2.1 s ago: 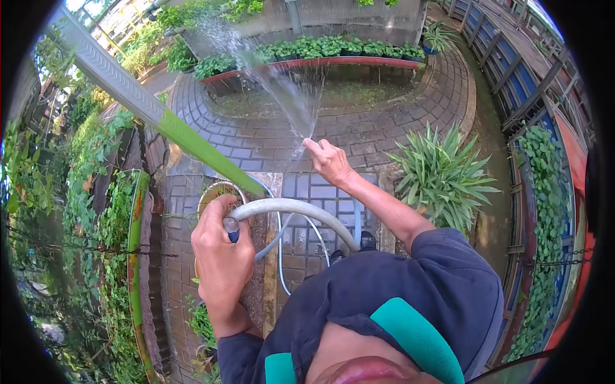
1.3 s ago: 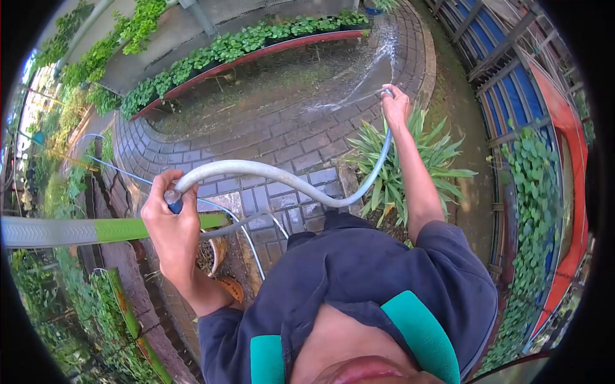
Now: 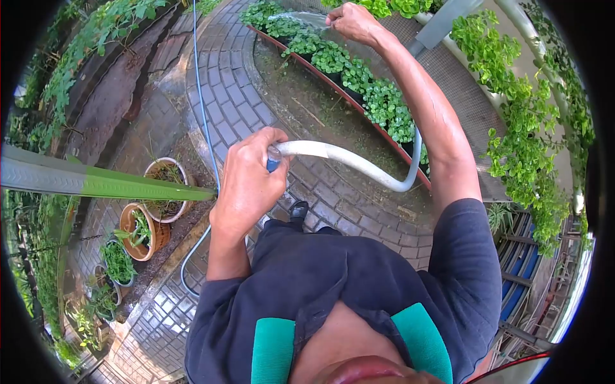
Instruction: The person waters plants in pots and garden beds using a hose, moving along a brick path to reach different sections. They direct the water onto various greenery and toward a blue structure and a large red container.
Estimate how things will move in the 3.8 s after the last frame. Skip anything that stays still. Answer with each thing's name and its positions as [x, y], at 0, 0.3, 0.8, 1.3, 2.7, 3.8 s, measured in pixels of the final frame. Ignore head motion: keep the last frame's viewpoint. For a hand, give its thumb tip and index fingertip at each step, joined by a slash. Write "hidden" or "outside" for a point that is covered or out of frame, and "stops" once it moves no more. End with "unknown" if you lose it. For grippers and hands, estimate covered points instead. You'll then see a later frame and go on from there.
pale blue garden hose: [363, 165] [367, 142] [371, 148] [369, 161] [370, 176] [379, 199]
blue-handled metal garden tool: [273, 159] [273, 142] [284, 153] [279, 163] [287, 165] [316, 175]
left hand: [284, 156]/[282, 140] [287, 137]/[283, 123] [297, 150]/[292, 135] [295, 157]/[290, 144] [302, 162]/[299, 149] [330, 176]/[331, 164]
right hand: [336, 25]/[332, 24] [328, 8]/[329, 11] [321, 12]/[326, 15] [330, 25]/[327, 24] [348, 49]/[350, 51] [388, 89]/[387, 92]

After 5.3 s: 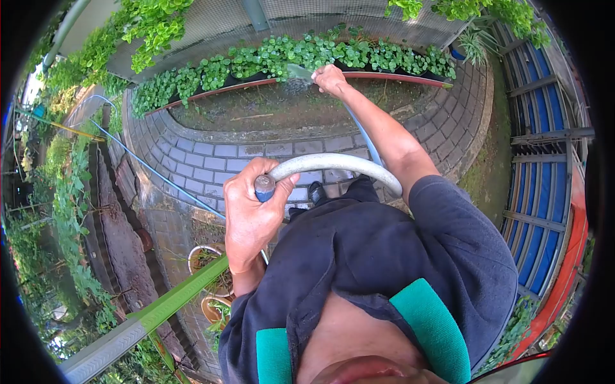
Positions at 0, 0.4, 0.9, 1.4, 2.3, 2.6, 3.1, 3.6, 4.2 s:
pale blue garden hose: [360, 165] [382, 159] [414, 155] [429, 152] [462, 142] [470, 143] [482, 147] [468, 100] [442, 73]
blue-handled metal garden tool: [264, 187] [297, 171] [359, 149] [405, 122] [471, 101] [484, 100] [487, 102] [441, 68] [443, 118]
left hand: [292, 176]/[284, 174] [323, 162]/[315, 158] [382, 143]/[377, 140] [422, 122]/[417, 117] [480, 108]/[476, 101] [491, 106]/[487, 100] [494, 109]/[491, 102] [452, 70]/[449, 68] [437, 105]/[436, 111]
right hand: [316, 77]/[314, 79] [343, 69]/[342, 73] [356, 65]/[355, 68] [383, 67]/[381, 68] [418, 70]/[414, 71] [423, 70]/[420, 71] [439, 73]/[434, 71] [446, 54]/[447, 57] [404, 39]/[404, 40]

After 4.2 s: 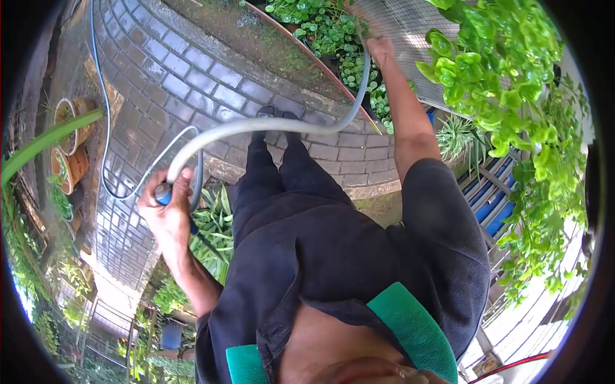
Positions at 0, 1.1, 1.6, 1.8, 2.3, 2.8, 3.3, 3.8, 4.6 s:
pale blue garden hose: [288, 125] [302, 118] [295, 122] [274, 135] [264, 182] [205, 213] [222, 207] [180, 212] [250, 137]
blue-handled metal garden tool: [165, 195] [242, 169] [245, 172] [253, 172] [260, 200] [206, 216] [197, 216] [190, 217] [181, 222]
left hand: [185, 169]/[182, 172] [258, 152]/[254, 155] [260, 156]/[256, 158] [260, 163]/[253, 162] [264, 199]/[260, 203] [211, 219]/[210, 218] [198, 206]/[197, 201] [190, 217]/[189, 214] [188, 202]/[183, 201]
right hand: [372, 43]/[372, 44] [312, 38]/[314, 35] [311, 36]/[315, 35] [311, 35]/[315, 35] [259, 50]/[262, 53] [96, 346]/[92, 341] [166, 183]/[167, 179] [186, 119]/[188, 110] [311, 90]/[336, 96]

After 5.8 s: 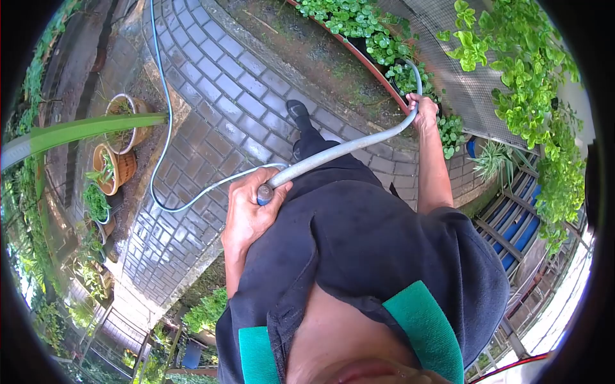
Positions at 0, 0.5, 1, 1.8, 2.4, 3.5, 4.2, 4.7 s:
pale blue garden hose: [356, 145] [350, 141] [358, 147] [415, 195] [434, 213] [390, 182] [308, 98] [284, 68]
blue-handled metal garden tool: [264, 194] [256, 184] [252, 208] [334, 272] [401, 256] [334, 168] [194, 82] [178, 78]
left hand: [287, 187]/[279, 179] [278, 177]/[272, 170] [279, 200]/[271, 192] [353, 254]/[344, 250] [407, 242]/[403, 237] [357, 168]/[351, 158] [222, 80]/[217, 73] [203, 72]/[200, 65]
right hand: [411, 94]/[410, 95] [408, 90]/[407, 90] [414, 92]/[413, 91] [444, 120]/[441, 117] [454, 144]/[451, 135] [447, 138]/[444, 136] [351, 19]/[348, 14] outside

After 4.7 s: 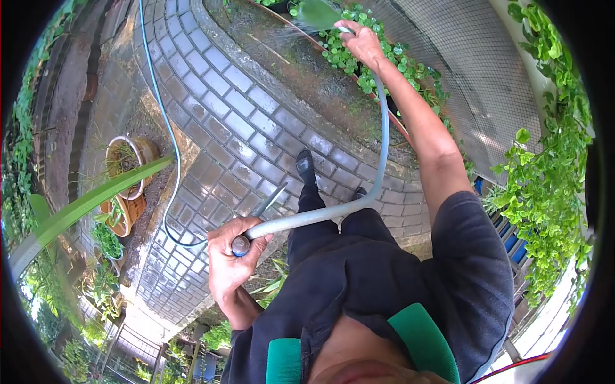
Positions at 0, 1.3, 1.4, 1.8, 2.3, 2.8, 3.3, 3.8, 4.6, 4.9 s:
pale blue garden hose: [346, 208] [438, 309] [439, 311] [449, 313] [481, 291] [498, 295] [516, 295] [520, 315] [525, 326] [526, 330]
blue-handled metal garden tool: [240, 246] [461, 334] [462, 337] [465, 340] [504, 298] [512, 295] [513, 304] [500, 326] hidden hidden
left hand: [267, 235]/[262, 227] [457, 327]/[461, 323] [458, 330]/[462, 326] [462, 334]/[466, 330] [500, 297]/[501, 295] [507, 296]/[510, 293] [512, 301]/[513, 299] [502, 321]/[502, 320] unknown
right hand: [344, 34]/[337, 25] [469, 238]/[471, 232] [471, 237]/[473, 229] [477, 235]/[481, 227] [510, 239]/[512, 233] [529, 250]/[531, 244] [553, 252]/[556, 249] [562, 289]/[566, 287] unknown

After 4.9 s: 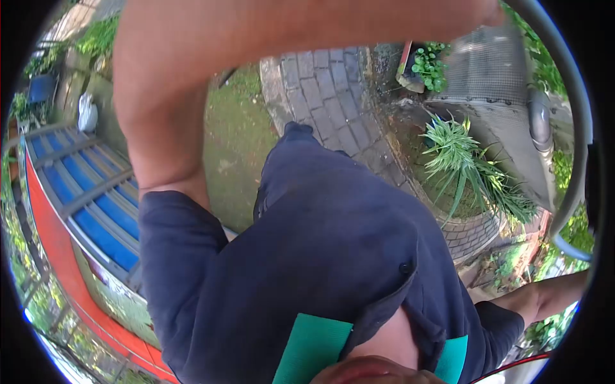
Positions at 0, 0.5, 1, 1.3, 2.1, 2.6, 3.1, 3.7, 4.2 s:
pale blue garden hose: [579, 125] [575, 163] [521, 268] [420, 300] [303, 371] [303, 376] [300, 371] [243, 376] [254, 369]
blue-handled metal garden tool: hidden hidden [426, 259] outside [159, 372] [171, 375] [170, 371] [167, 363] [175, 367]

